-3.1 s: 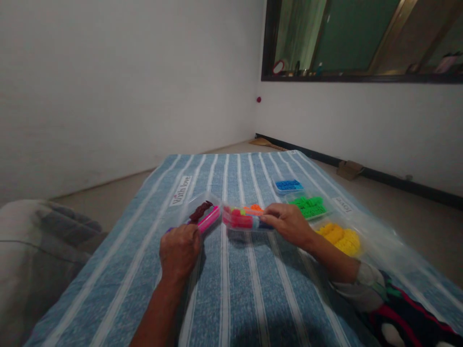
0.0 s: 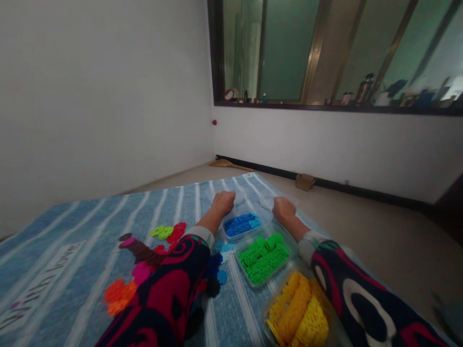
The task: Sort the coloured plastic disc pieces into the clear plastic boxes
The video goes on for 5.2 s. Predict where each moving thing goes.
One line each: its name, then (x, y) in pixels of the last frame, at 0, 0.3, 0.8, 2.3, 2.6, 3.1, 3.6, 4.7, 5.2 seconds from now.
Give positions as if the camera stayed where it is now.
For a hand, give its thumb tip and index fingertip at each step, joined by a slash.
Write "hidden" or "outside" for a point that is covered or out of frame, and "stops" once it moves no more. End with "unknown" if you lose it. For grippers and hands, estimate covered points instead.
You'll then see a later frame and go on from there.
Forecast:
clear plastic box: (244, 198) (234, 203) stops
clear box for blue discs: (242, 227) (242, 227) (243, 224) (153, 234) (171, 223) (276, 194) (277, 204) stops
clear box for green discs: (264, 258) (264, 258) (264, 258) (264, 258) (264, 258) (264, 258) (264, 258) (264, 260) (191, 263)
pile of coloured plastic discs: (165, 265) (165, 265) (165, 265) (165, 265) (165, 265) (165, 265) (176, 287) (172, 301) (157, 328)
left hand: (230, 200)/(233, 199) (229, 208)/(229, 205) (227, 226)/(224, 231) (145, 237)/(149, 239) (152, 236)/(151, 234) (181, 251)/(182, 245) (215, 267)/(214, 257) (174, 289)/(174, 282) (167, 294)/(167, 282)

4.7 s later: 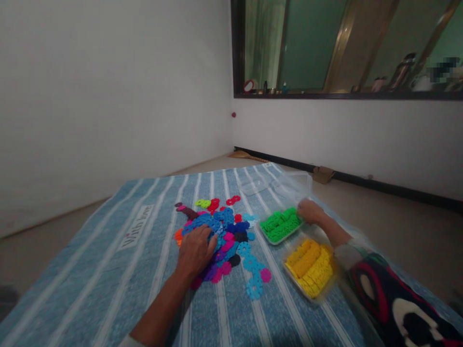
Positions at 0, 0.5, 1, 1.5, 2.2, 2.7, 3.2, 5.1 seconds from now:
clear box for green discs: (281, 225) (226, 216) (210, 197) (232, 188) (289, 208) (290, 219) stops
clear box for yellow discs: (310, 267) (310, 267) (310, 267) (310, 267) (310, 267) (311, 262) (297, 256) (277, 231)
pile of coloured plastic discs: (217, 241) (212, 251) (212, 251) (207, 249) (211, 243) (209, 247) (214, 266) (214, 266)
left hand: (217, 235)/(215, 232) (214, 236)/(211, 231) (210, 235)/(203, 229) (235, 249)/(234, 237) (237, 244)/(237, 239) (246, 263)/(245, 252) (235, 261)/(236, 250) (223, 289)/(223, 275)
right hand: (300, 212)/(301, 216) (244, 194)/(246, 191) (223, 186)/(226, 186) (247, 176)/(247, 175) (307, 204)/(310, 201) (320, 239)/(322, 241) (309, 222)/(308, 227) (296, 222)/(295, 216)

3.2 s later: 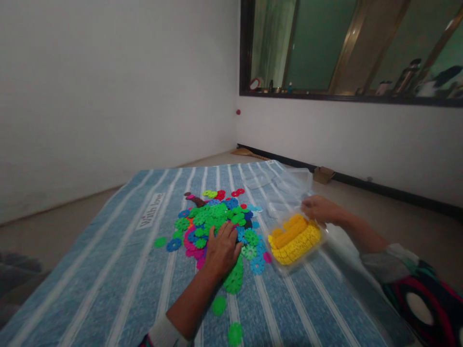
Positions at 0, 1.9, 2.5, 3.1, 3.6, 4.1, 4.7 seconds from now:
clear box for yellow discs: (294, 240) (274, 221) (285, 233) (301, 239) (311, 196) (296, 191) (298, 191)
pile of coloured plastic discs: (213, 229) (213, 229) (213, 229) (223, 238) stops
left hand: (239, 243)/(240, 234) (231, 260)/(230, 250) outside outside/(290, 342) (254, 305)/(262, 299) (248, 297)/(255, 287) (286, 303)/(285, 284)
right hand: (307, 212)/(306, 216) (295, 212)/(295, 207) (306, 233)/(305, 230) (319, 240)/(317, 235) (335, 191)/(332, 184) (310, 189)/(312, 180) (285, 214)/(284, 217)

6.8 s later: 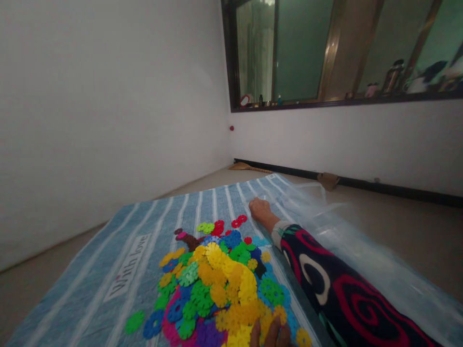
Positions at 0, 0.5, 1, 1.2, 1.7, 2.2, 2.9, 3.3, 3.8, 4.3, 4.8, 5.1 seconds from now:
clear plastic box: (269, 194) (282, 187) hidden hidden hidden hidden hidden hidden hidden hidden hidden hidden
pile of coloured plastic discs: (217, 284) (217, 284) (215, 292) (215, 295) (217, 310) (213, 315) (217, 316) (215, 328) (214, 323) (214, 324) (212, 326) (216, 320)
right hand: (251, 210)/(252, 207) (268, 191)/(266, 193) (239, 235)/(244, 233) (238, 251)/(239, 246) (227, 265)/(231, 247) (211, 271)/(219, 247) (219, 244)/(225, 236) (210, 253)/(208, 247) outside/(261, 287) (213, 298)/(219, 257) (229, 255)/(226, 238) (251, 256)/(253, 245)

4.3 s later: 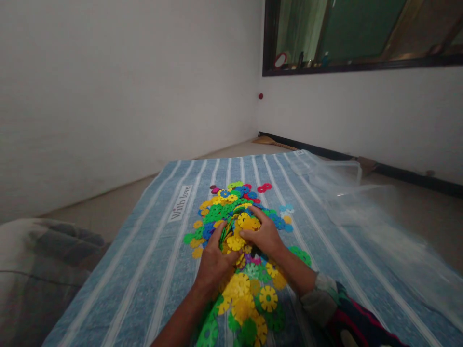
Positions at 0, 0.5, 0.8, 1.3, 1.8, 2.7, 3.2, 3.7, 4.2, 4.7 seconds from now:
pile of coloured plastic discs: (240, 249) (240, 249) (240, 249) (235, 240) (231, 235) (234, 253) (229, 257) (224, 258) (224, 257) (221, 254)
left hand: (237, 249)/(226, 221) (226, 221)/(223, 210) (213, 207)/(211, 202) (213, 197)/(210, 194) (229, 186)/(227, 188) (221, 219)/(220, 213) (200, 236)/(199, 231) (198, 233)/(200, 230) (206, 226)/(209, 225) (198, 217)/(202, 217)
right hand: (241, 233)/(245, 208) (254, 207)/(252, 194) (270, 213)/(272, 206) (248, 199)/(248, 191) (226, 196)/(230, 193) (271, 246)/(275, 227) (264, 265)/(269, 242) (238, 272)/(240, 250) (239, 248)/(243, 231) (232, 265)/(230, 247)

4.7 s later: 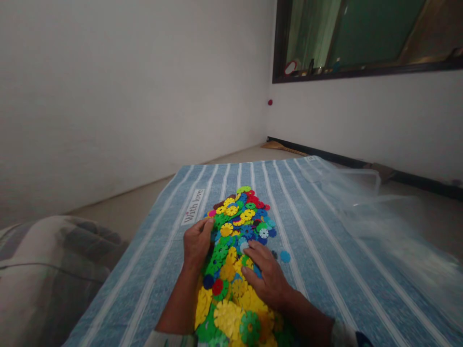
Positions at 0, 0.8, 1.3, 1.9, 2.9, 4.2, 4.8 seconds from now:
left hand: (212, 220)/(215, 220) (214, 229)/(212, 223) (223, 229)/(218, 221) (216, 226)/(218, 221) (214, 228)/(216, 222) (220, 228)/(219, 222) (220, 227)/(221, 222)
right hand: (245, 271)/(243, 252) (240, 290)/(234, 285) (255, 259)/(246, 259) (262, 246)/(257, 245) (223, 227)/(225, 228) (242, 213)/(241, 217) (231, 219)/(232, 219)

